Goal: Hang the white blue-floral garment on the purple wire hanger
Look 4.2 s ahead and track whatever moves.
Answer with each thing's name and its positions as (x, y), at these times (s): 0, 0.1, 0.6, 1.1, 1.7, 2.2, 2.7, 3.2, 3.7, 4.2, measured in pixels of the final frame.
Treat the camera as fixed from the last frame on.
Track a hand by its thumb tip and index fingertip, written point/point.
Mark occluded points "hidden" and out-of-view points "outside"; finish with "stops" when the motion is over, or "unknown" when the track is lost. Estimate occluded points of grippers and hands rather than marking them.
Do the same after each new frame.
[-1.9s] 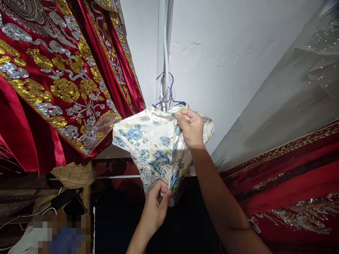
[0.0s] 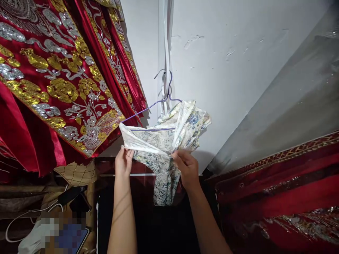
white blue-floral garment: (167, 150) (169, 151) (175, 165) (163, 184) (172, 168) (165, 160) (169, 153) (167, 160) (184, 149) (170, 151)
purple wire hanger: (165, 109) (165, 109) (165, 109) (165, 109) (165, 109) (165, 109) (178, 107) (175, 110) (170, 100) (168, 101)
left hand: (125, 145)/(126, 146) (130, 150)/(132, 150) (143, 159)/(145, 159) (162, 165)/(165, 164) (149, 173)/(145, 181) (129, 159)/(132, 161) (128, 126)/(132, 124) (150, 109)/(151, 113) (140, 104)/(132, 113) (139, 104)/(135, 111)
right hand: (174, 155)/(173, 157) (182, 157)/(181, 158) (195, 163)/(195, 167) (162, 177)/(153, 178) (189, 132)/(190, 131) (181, 130)/(181, 132) (196, 131)/(195, 131) (199, 138)/(203, 116) unknown

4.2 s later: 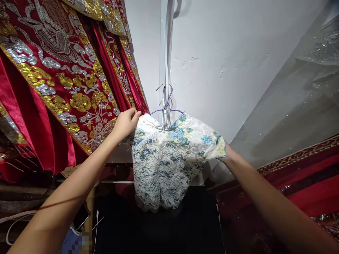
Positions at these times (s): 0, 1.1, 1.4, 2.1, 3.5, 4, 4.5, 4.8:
white blue-floral garment: (168, 157) (166, 197) (150, 202) (165, 157) (161, 149) (166, 152) (167, 154) (164, 155)
purple wire hanger: (167, 111) (150, 136) (149, 144) (165, 111) (161, 116) stops
left hand: (141, 113)/(138, 119) (157, 121)/(151, 138) (155, 125)/(153, 143) (135, 121)/(138, 117) (158, 157)/(155, 146) (162, 173)/(164, 167) (166, 179)/(166, 182) (165, 178)/(163, 182)
right hand: (211, 126)/(195, 134) (179, 161)/(173, 152) (157, 153)/(154, 126) (187, 109)/(187, 111) unknown

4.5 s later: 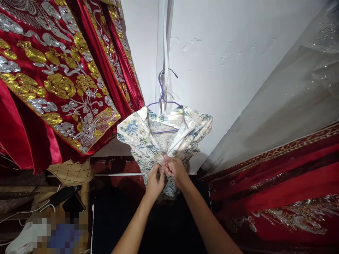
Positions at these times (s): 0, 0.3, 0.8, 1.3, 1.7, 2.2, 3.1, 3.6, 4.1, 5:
white blue-floral garment: (164, 147) (162, 148) (162, 146) (160, 143) (163, 149) (165, 161) (159, 162) (163, 162) (161, 165) (163, 161)
purple wire hanger: (164, 108) (164, 108) (164, 108) (164, 108) (164, 108) (164, 108) (164, 108) (174, 113) (174, 114) (168, 113)
left hand: (163, 171)/(163, 175) (162, 170)/(160, 175) (157, 135)/(157, 127) (127, 108)/(129, 109) (111, 146)/(110, 149) (144, 154)/(147, 157) (135, 162)/(132, 166) (128, 145)/(132, 145) (111, 146)/(120, 143) (138, 119)/(143, 110)
right hand: (164, 154)/(164, 165) (163, 121)/(162, 131) (162, 117)/(160, 132) (160, 134)/(159, 147) (163, 158)/(160, 170) (169, 164)/(165, 174) (168, 127)/(165, 129) (185, 137)/(184, 139) (183, 140)/(180, 141) (198, 138)/(211, 115)

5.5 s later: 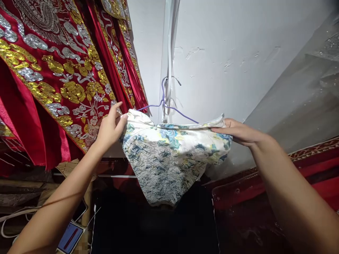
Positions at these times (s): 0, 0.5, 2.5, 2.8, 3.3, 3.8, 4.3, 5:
white blue-floral garment: (169, 155) (164, 154) (162, 156) (156, 158) (156, 155) (156, 153) (166, 151) (165, 150)
left hand: (128, 118)/(125, 105) (135, 116)/(137, 117) unknown
right hand: (206, 128)/(202, 129) (185, 126)/(179, 125) (176, 139)/(187, 107) (174, 165)/(175, 158) (166, 177)/(166, 186) (168, 178)/(170, 188) (163, 179)/(164, 187) (166, 176)/(165, 186)

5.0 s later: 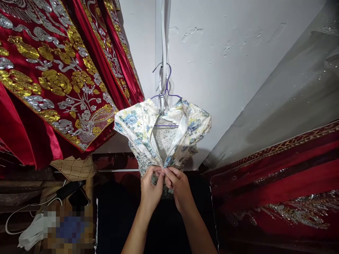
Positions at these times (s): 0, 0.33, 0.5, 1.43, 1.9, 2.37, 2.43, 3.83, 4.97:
white blue-floral garment: (163, 143) (162, 143) (162, 143) (163, 141) (167, 140) (156, 140) (157, 140) (167, 163) (165, 153)
purple wire hanger: (167, 102) (167, 102) (167, 102) (167, 102) (167, 102) (167, 102) (167, 102) (167, 102) (175, 104)
left hand: (163, 172)/(163, 174) (164, 173)/(165, 175) (164, 173)/(165, 175) (167, 176)/(168, 180) (167, 113)/(170, 109) (103, 116)/(105, 122) (108, 126)/(109, 130) (154, 160)/(148, 167) (139, 112)/(149, 105)
right hand: (165, 168)/(164, 177) (167, 166)/(165, 174) (168, 165)/(165, 172) (175, 110)/(172, 113) (173, 113)/(172, 120) (165, 144)/(169, 152) (165, 148)/(169, 155) (177, 136)/(176, 133) (195, 135)/(203, 108)

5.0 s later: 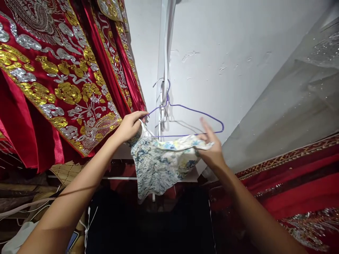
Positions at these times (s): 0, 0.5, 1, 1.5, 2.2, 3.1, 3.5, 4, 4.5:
white blue-floral garment: (163, 162) (179, 153) (181, 168) (126, 195) (159, 159) (151, 155) (156, 150) (162, 154) (160, 154)
purple wire hanger: (174, 116) (170, 106) (174, 111) (140, 143) (164, 114) (160, 115) (161, 112) stops
left hand: (140, 121)/(150, 115) (144, 106)/(138, 114) (152, 108)/(155, 108) (151, 121)/(138, 149) (101, 131)/(120, 127) (136, 171)/(136, 165) (145, 181)/(144, 176) (159, 185)/(158, 190) (156, 151)/(158, 141)
right hand: (192, 146)/(200, 121) (212, 118)/(200, 126) (196, 132)/(190, 138) (164, 166)/(165, 129) (189, 136)/(187, 115) (156, 172)/(156, 182) (156, 180)/(156, 192) (165, 136)/(163, 144) (166, 129)/(162, 137)

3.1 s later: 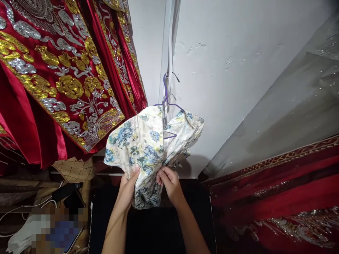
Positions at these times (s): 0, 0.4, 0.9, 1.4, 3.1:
white blue-floral garment: (154, 152) (159, 147) (166, 151) (164, 151) (165, 168)
left hand: (139, 167)/(138, 162) (148, 178)/(147, 173) (162, 182)/(161, 187) (160, 147)/(162, 138) unknown
right hand: (159, 169)/(159, 179) (159, 177)/(160, 188) (170, 132)/(167, 141) (171, 125)/(167, 133) (169, 138)/(166, 130)

